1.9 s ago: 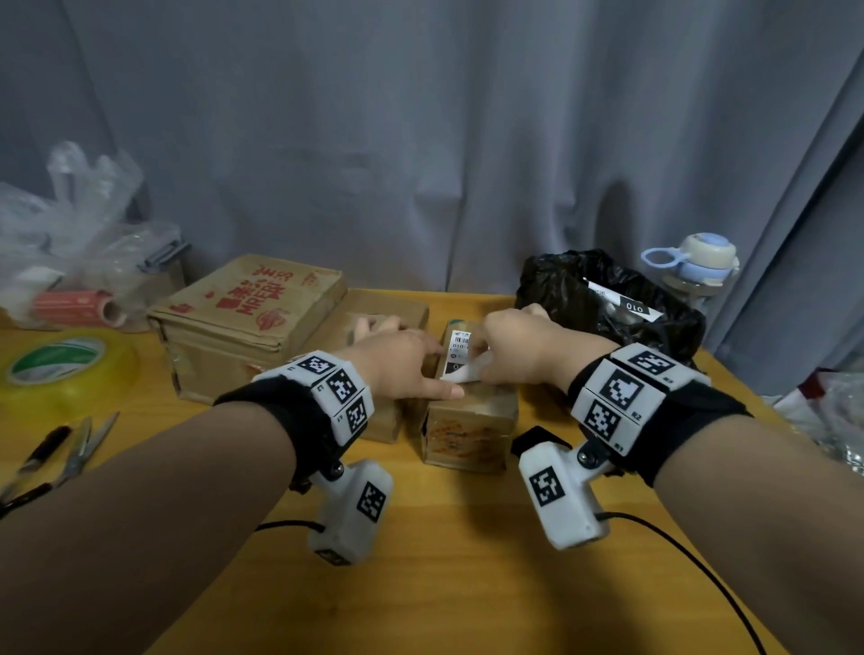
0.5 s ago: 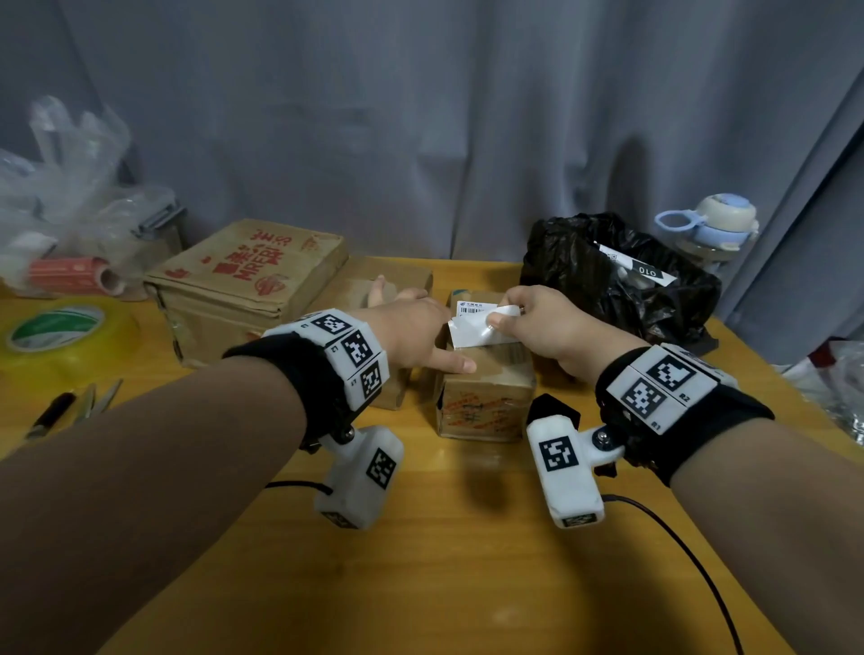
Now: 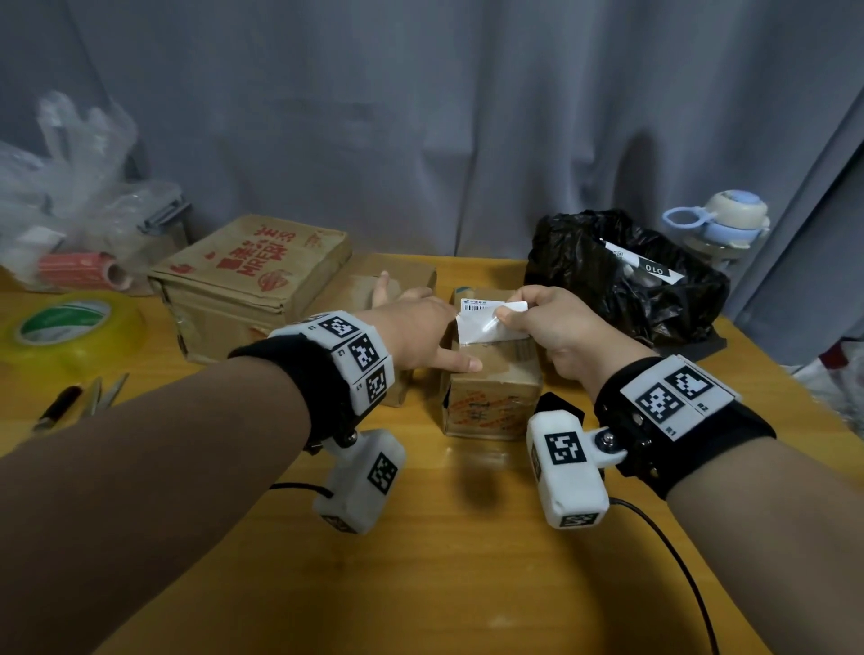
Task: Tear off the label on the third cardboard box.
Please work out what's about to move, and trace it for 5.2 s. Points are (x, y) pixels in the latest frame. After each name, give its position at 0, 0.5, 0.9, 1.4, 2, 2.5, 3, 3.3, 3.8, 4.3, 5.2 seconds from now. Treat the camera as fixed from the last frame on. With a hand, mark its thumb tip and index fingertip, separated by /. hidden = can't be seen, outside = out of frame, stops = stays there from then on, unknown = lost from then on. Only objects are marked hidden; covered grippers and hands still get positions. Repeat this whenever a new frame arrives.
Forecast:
white shipping label: (487, 321) (488, 318) (470, 327) (462, 328) (461, 325) (471, 317) (471, 317) (475, 316) (481, 311) (485, 304) (493, 296)
small narrow cardboard box: (490, 377) (490, 377) (460, 391) (448, 394) (446, 395) (447, 393) (447, 391) (453, 393) stops
left hand: (482, 366)/(456, 316) (480, 363)/(456, 318) (457, 356)/(418, 307) (451, 382)/(434, 363) (440, 365)/(434, 374) (438, 352)/(419, 366) (453, 357)/(445, 326) (452, 357)/(458, 347) (453, 356)/(456, 355) (455, 359)/(454, 358) (461, 357)/(452, 358)
right hand: (493, 308)/(498, 314) (497, 303)/(499, 314) (479, 298)/(491, 317) (469, 302)/(467, 320) (461, 310)/(489, 328) (471, 297)/(487, 309) (468, 306)/(507, 322) (480, 295)/(503, 305) (488, 282)/(507, 286) (493, 274)/(511, 269) (503, 262)/(516, 264)

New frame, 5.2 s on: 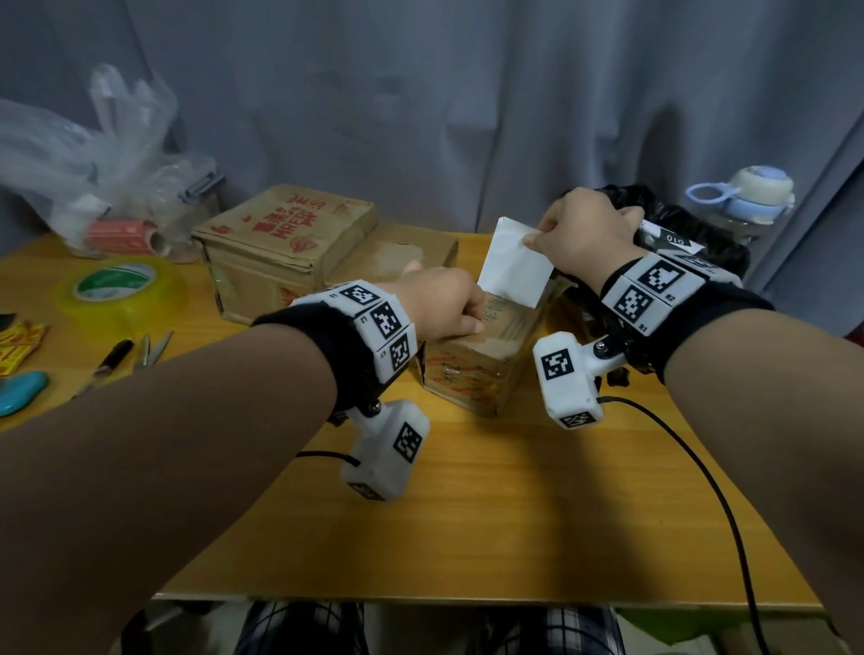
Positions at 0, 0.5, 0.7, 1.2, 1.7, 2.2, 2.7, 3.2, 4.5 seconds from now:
white shipping label: (516, 263) (518, 255) (522, 259) (532, 255) (530, 254) (532, 252) (539, 248) (543, 241) (569, 206)
small narrow cardboard box: (483, 348) (485, 346) (482, 348) (489, 348) (487, 352) (488, 353) (490, 352) (494, 349) (495, 325)
left hand: (485, 319)/(476, 321) (504, 326)/(481, 304) (493, 328)/(459, 292) (542, 341)/(477, 301) (533, 340)/(471, 295) (529, 341)/(468, 288) (530, 344)/(471, 288) (530, 343)/(472, 285) (533, 342)/(459, 272)
right hand: (527, 229)/(539, 233) (514, 242)/(527, 252) (517, 241)/(520, 254) (521, 240)/(539, 250) (527, 226)/(543, 228) (541, 219)/(553, 226) (547, 210)/(561, 218) (552, 200)/(564, 209) (571, 183)/(585, 204)

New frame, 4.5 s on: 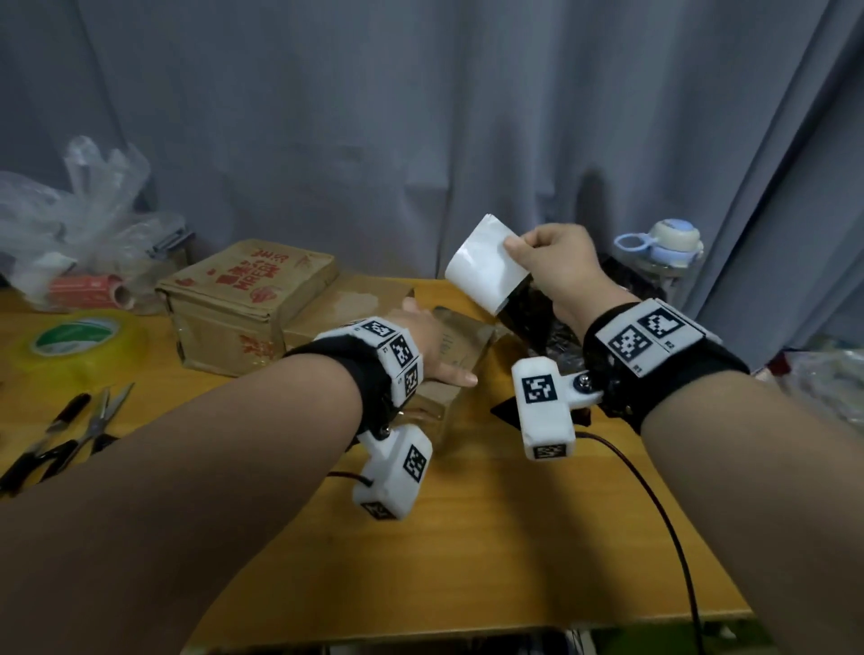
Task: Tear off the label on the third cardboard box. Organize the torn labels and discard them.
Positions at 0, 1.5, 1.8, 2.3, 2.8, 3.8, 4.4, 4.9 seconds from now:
white shipping label: (487, 265) (565, 437) (508, 435) (472, 429) stops
small narrow cardboard box: (448, 365) (426, 385) (425, 383) (420, 384) (420, 381) (425, 389) stops
left hand: (482, 379)/(415, 317) (428, 351)/(414, 330) (422, 352)/(416, 342) (419, 364)/(408, 347) (417, 366)/(404, 348) (414, 367)/(414, 347) (420, 371)/(416, 352) (417, 374)/(415, 349)
right hand: (505, 239)/(516, 257) (493, 331)/(493, 342) (487, 363)/(472, 343) (449, 341)/(426, 347) (441, 353)/(429, 340) (407, 372)/(450, 321) (403, 358)/(453, 324) (408, 365)/(439, 354)

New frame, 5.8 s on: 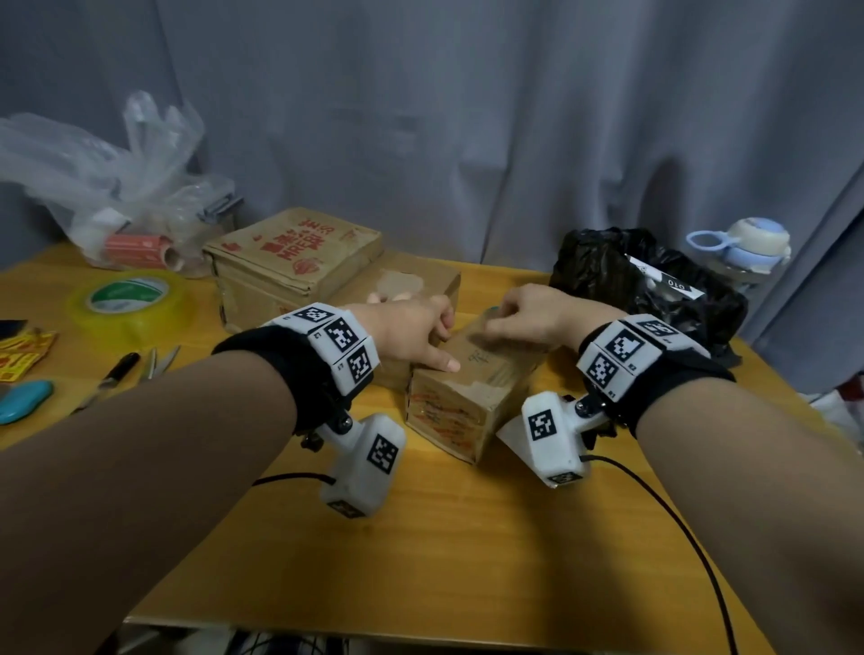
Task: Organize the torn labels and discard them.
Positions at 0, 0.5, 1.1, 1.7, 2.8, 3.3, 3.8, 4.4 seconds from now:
white shipping label: (514, 436) (514, 436) (514, 436) (514, 436) (514, 436) (514, 436) (514, 436) (555, 411)
small narrow cardboard box: (474, 384) (470, 384) (473, 388) (475, 387) (476, 388) (468, 369) (468, 381) (480, 404)
left hand: (463, 365)/(451, 326) (463, 364)/(466, 327) (462, 369)/(471, 331) (482, 382)/(467, 338) (483, 392)/(468, 342) (483, 375)/(439, 342) (485, 352)/(476, 316) (531, 379)/(524, 357)
right hand: (474, 340)/(496, 328) (458, 348)/(501, 318) (491, 326)/(520, 323) (498, 346)/(513, 332) (484, 374)/(504, 331) (555, 314)/(544, 333) (543, 376)/(559, 386) (565, 406)/(574, 415)

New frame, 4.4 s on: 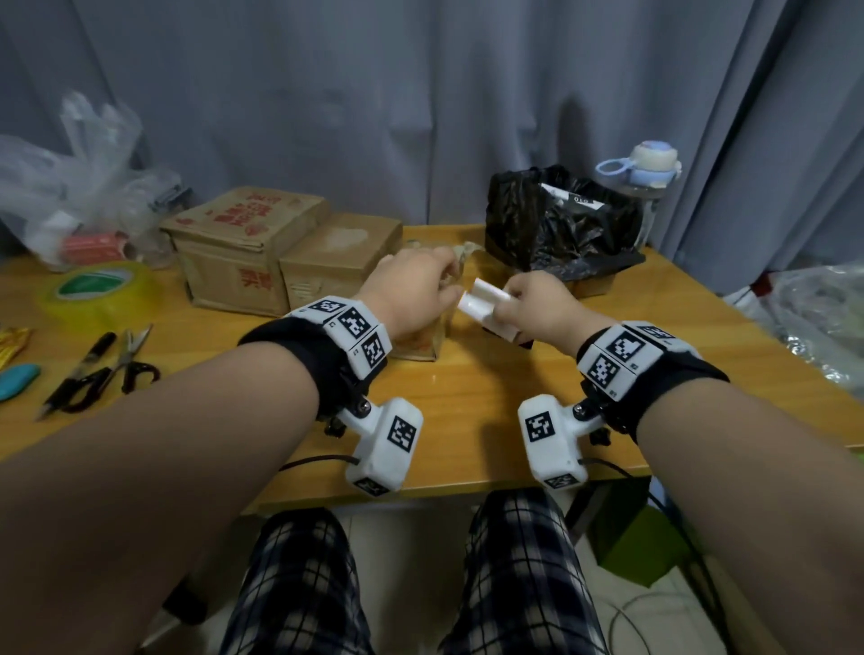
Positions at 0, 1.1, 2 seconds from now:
white shipping label: (486, 308) (557, 189) (558, 197)
small narrow cardboard box: (424, 313) (446, 265) (435, 260)
left hand: (461, 282)/(454, 269) (478, 262)/(458, 241) (356, 289)/(352, 225)
right hand: (496, 307)/(504, 312) (562, 199)/(560, 201) (403, 241)/(407, 234)

